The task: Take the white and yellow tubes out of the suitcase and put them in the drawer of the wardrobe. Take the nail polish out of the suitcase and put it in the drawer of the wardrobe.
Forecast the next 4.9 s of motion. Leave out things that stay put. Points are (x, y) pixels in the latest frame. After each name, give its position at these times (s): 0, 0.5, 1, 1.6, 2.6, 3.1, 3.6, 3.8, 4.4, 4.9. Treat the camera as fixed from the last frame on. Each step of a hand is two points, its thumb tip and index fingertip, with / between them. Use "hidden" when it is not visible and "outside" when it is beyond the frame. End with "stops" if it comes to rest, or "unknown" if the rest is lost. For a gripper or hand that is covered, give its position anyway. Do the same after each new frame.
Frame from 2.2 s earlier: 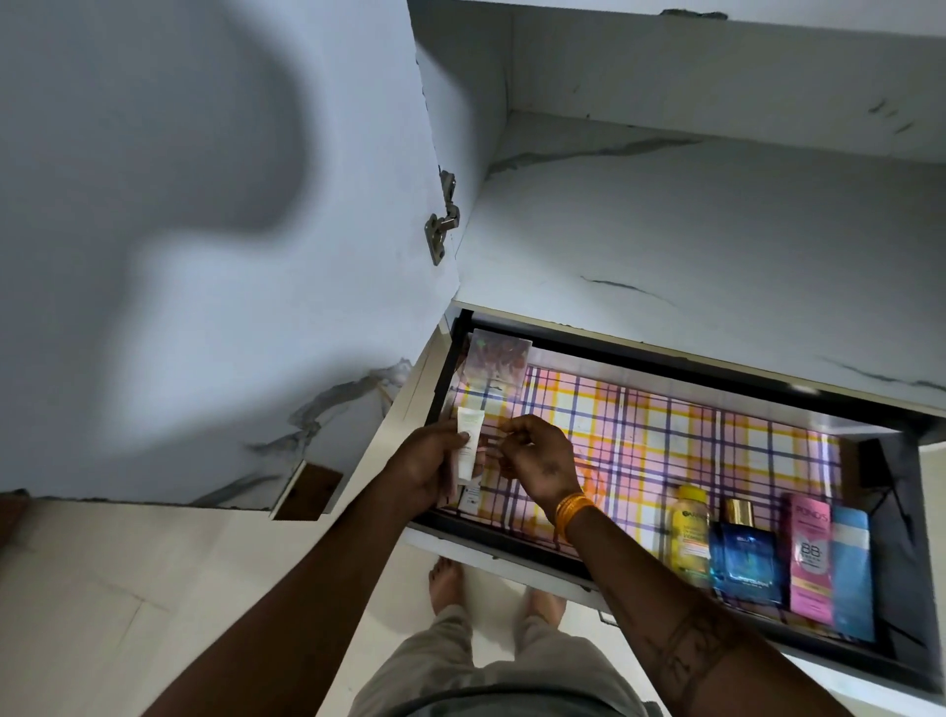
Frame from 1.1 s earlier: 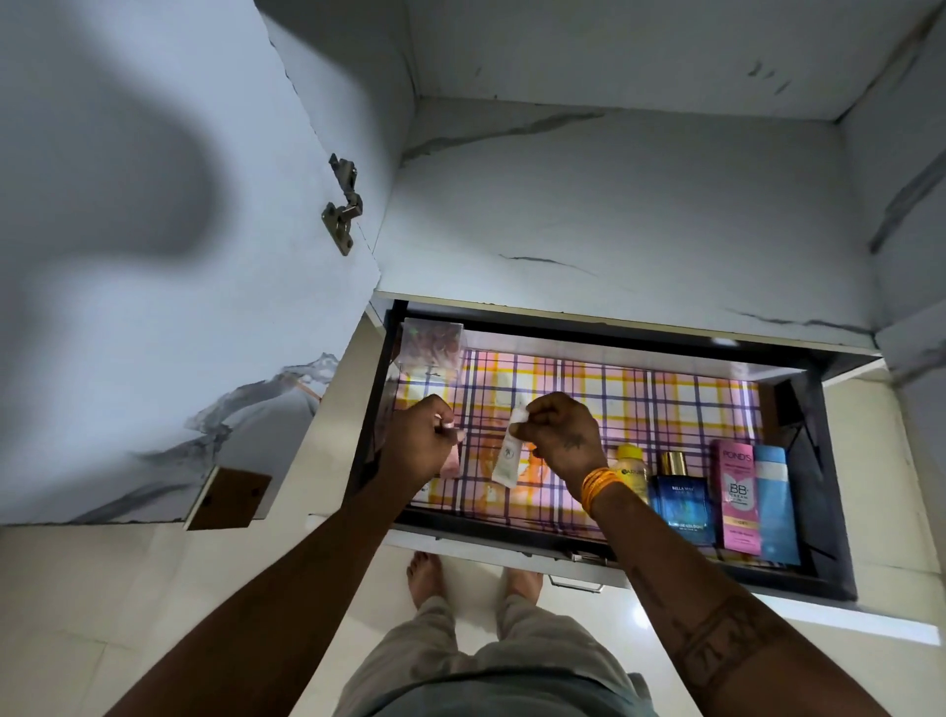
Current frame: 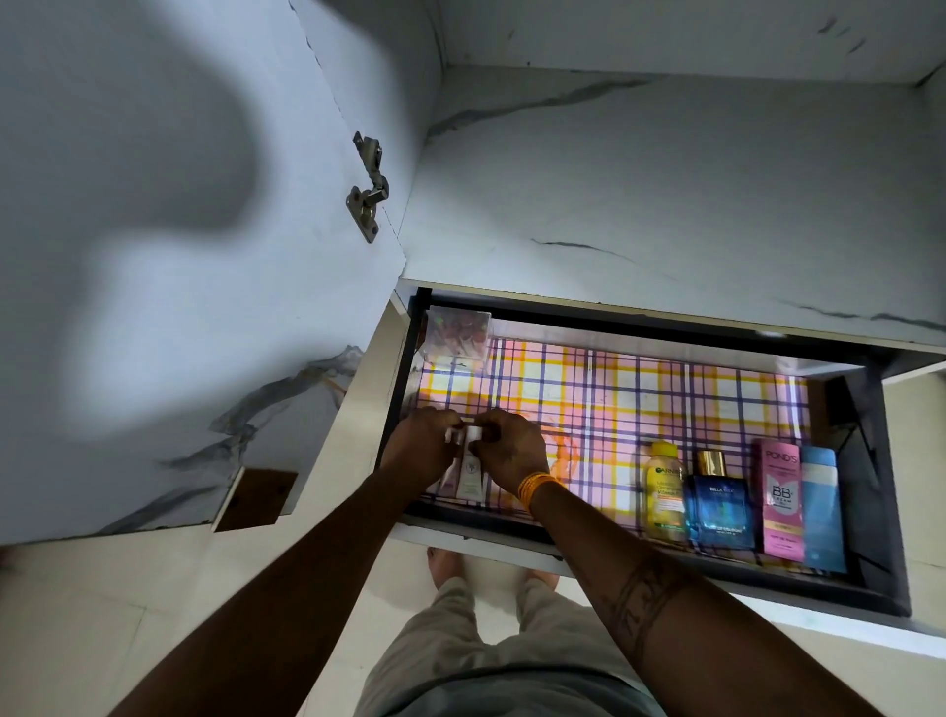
left hand: (458, 440)/(462, 430) (428, 399)/(436, 403) (273, 629)/(305, 603) unknown
right hand: (477, 440)/(477, 424) (488, 400)/(482, 403) (345, 585)/(337, 585) outside unknown

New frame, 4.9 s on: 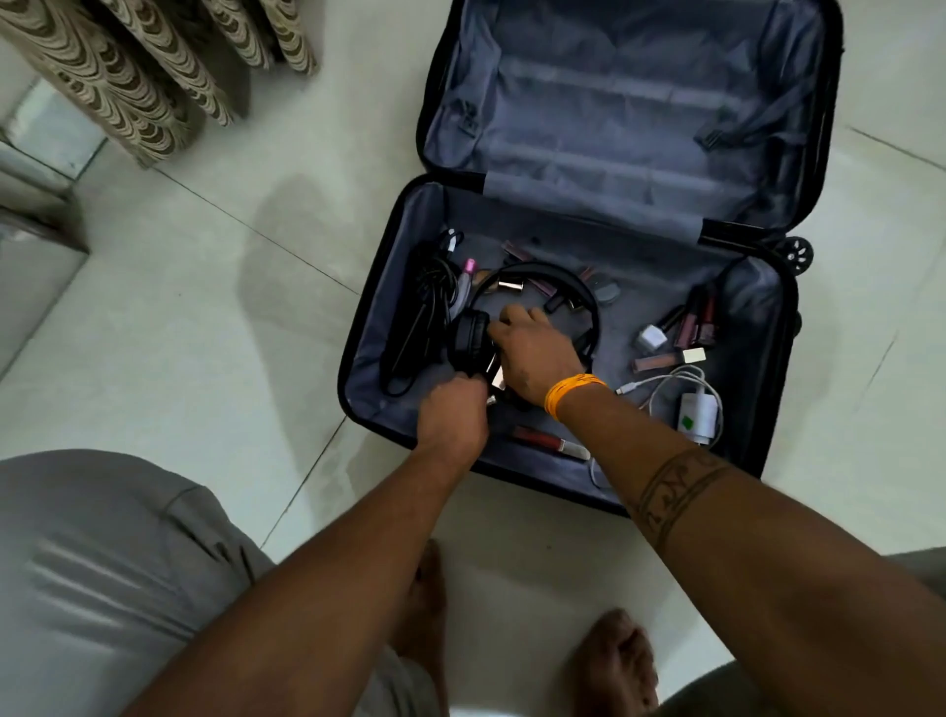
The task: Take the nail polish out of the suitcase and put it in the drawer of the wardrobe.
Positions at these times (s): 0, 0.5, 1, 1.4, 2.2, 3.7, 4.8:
brown nail polish with gold cap: (491, 281) (491, 281) (491, 281) (491, 281) (514, 281) hidden hidden
blue nail polish with gold cap: (536, 345) (570, 346) (606, 347) (609, 318) (647, 353) (673, 323) hidden
clear nail polish with silver cap: (489, 399) (492, 348) (539, 369) (536, 328) (505, 277) hidden hidden
black over-ear headphones: (525, 325) (525, 325) (546, 353) (558, 356) (556, 361) (524, 371) hidden
left hand: (469, 397)/(474, 389) (482, 356)/(489, 354) (550, 375)/(543, 370) (550, 325)/(545, 328) (514, 293)/(511, 282) (598, 305)/(601, 289) unknown
right hand: (515, 355)/(504, 341) (529, 364)/(525, 340) (593, 357)/(598, 346) (586, 321)/(587, 310) (617, 366)/(629, 354) (630, 309)/(654, 337) unknown

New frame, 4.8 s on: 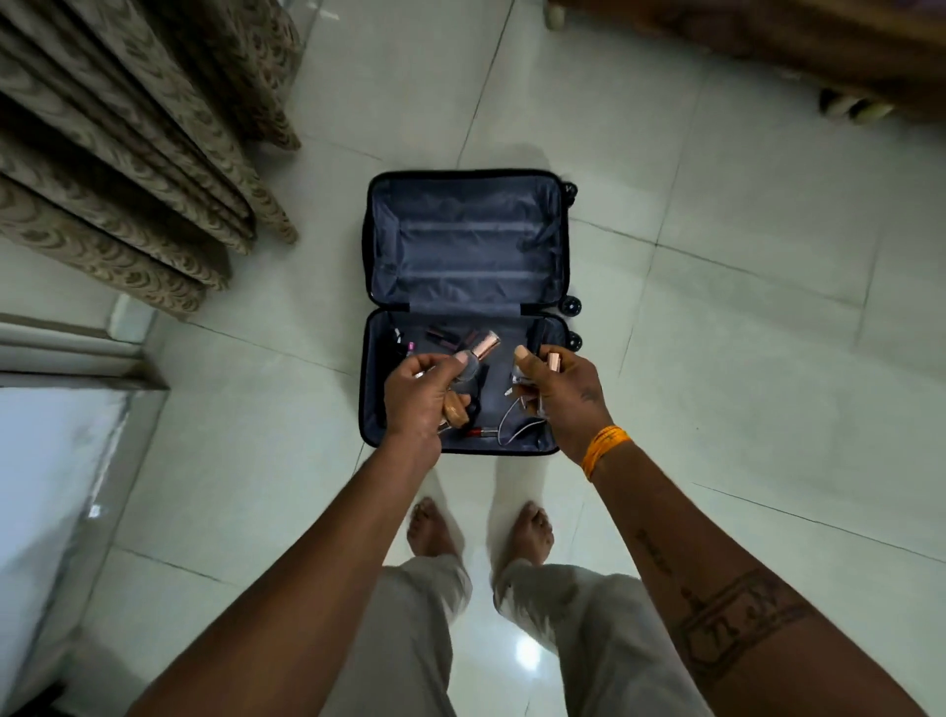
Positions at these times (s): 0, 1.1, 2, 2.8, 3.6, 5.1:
grey nail polish with rose-gold cap: (477, 353) outside hidden hidden outside outside
blue nail polish with gold cap: (553, 367) hidden hidden hidden outside hidden

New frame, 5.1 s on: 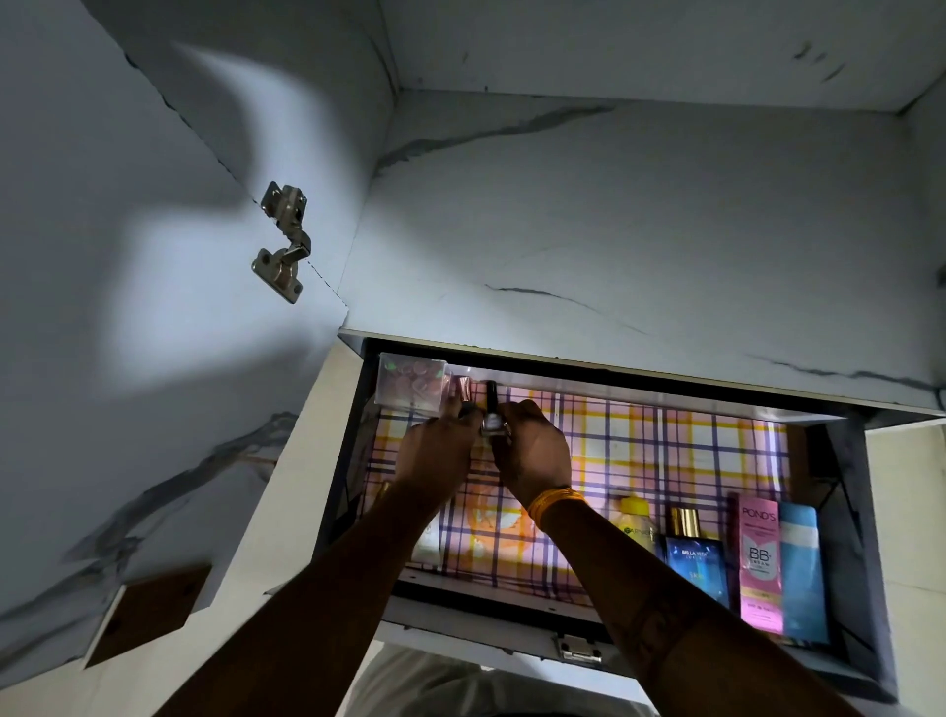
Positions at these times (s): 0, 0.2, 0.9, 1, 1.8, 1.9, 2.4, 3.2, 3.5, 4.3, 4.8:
brown nail polish with gold cap: hidden hidden hidden hidden (517, 443) (522, 438) (524, 398) (518, 409) stops
blue nail polish with gold cap: hidden hidden (540, 416) (538, 425) (553, 420) (560, 424) (546, 417) (537, 416) stops
clear nail polish with silver cap: hidden hidden hidden hidden hidden hidden hidden (535, 446) (545, 448) (553, 411) hidden
left hand: (460, 435)/(476, 409) (455, 436)/(473, 407) (490, 433)/(491, 429) (501, 442)/(502, 432) (534, 479)/(522, 450) (533, 472)/(528, 440) (522, 433)/(529, 401) (528, 404)/(549, 399) (526, 403)/(542, 415) (516, 476)/(503, 450) (487, 459)/(484, 449)
right hand: (496, 430)/(498, 419) (497, 430)/(499, 419) (513, 435)/(543, 394) (524, 439)/(549, 397) (553, 438)/(558, 421) (553, 441)/(561, 424) (549, 440)/(541, 414) (535, 466)/(536, 439) (543, 476)/(550, 445) (554, 425)/(564, 431) (541, 427)/(536, 429)

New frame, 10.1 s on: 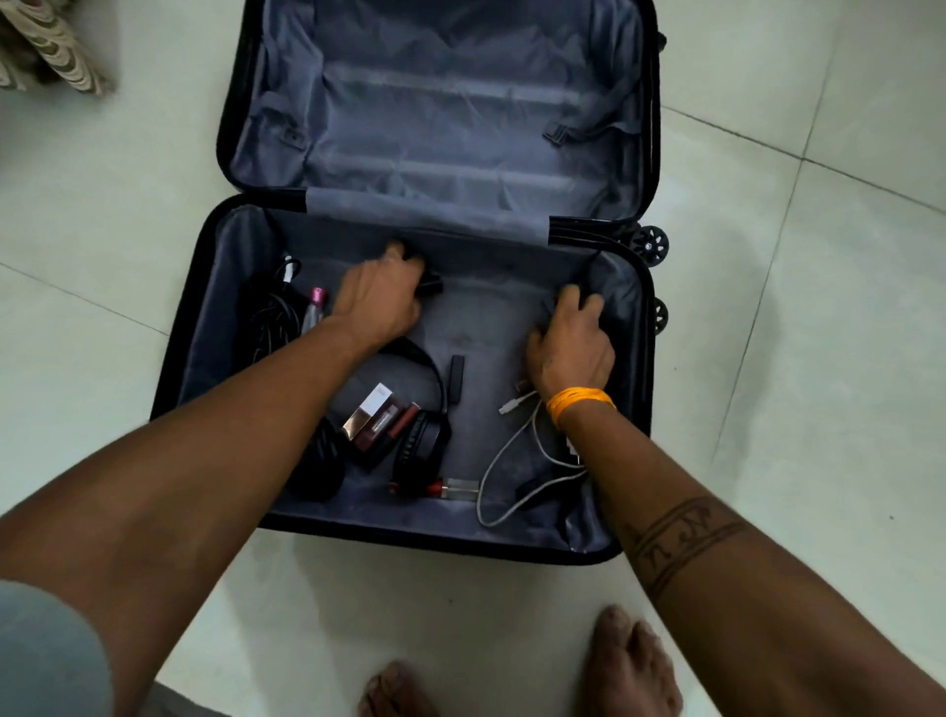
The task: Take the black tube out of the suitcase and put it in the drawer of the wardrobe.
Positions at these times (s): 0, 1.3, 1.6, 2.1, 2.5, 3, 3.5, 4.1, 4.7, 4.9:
bunch of black-capped mauve lip gloss tubes: (424, 284) (378, 423) (365, 409) (364, 380) (351, 335) (171, 301) hidden hidden hidden hidden
bunch of black lipstick tubes: (573, 299) (413, 383) (392, 404) (395, 381) (445, 303) hidden hidden hidden hidden hidden
left hand: (407, 298)/(406, 273) (377, 441)/(374, 435) (367, 437)/(369, 430) (388, 401)/(371, 360) (389, 312)/(377, 314) (293, 216)/(296, 226) unknown
right hand: (546, 328)/(564, 307) (405, 402)/(421, 391) (404, 409)/(394, 397) (401, 406)/(407, 385) (427, 310)/(436, 317) unknown

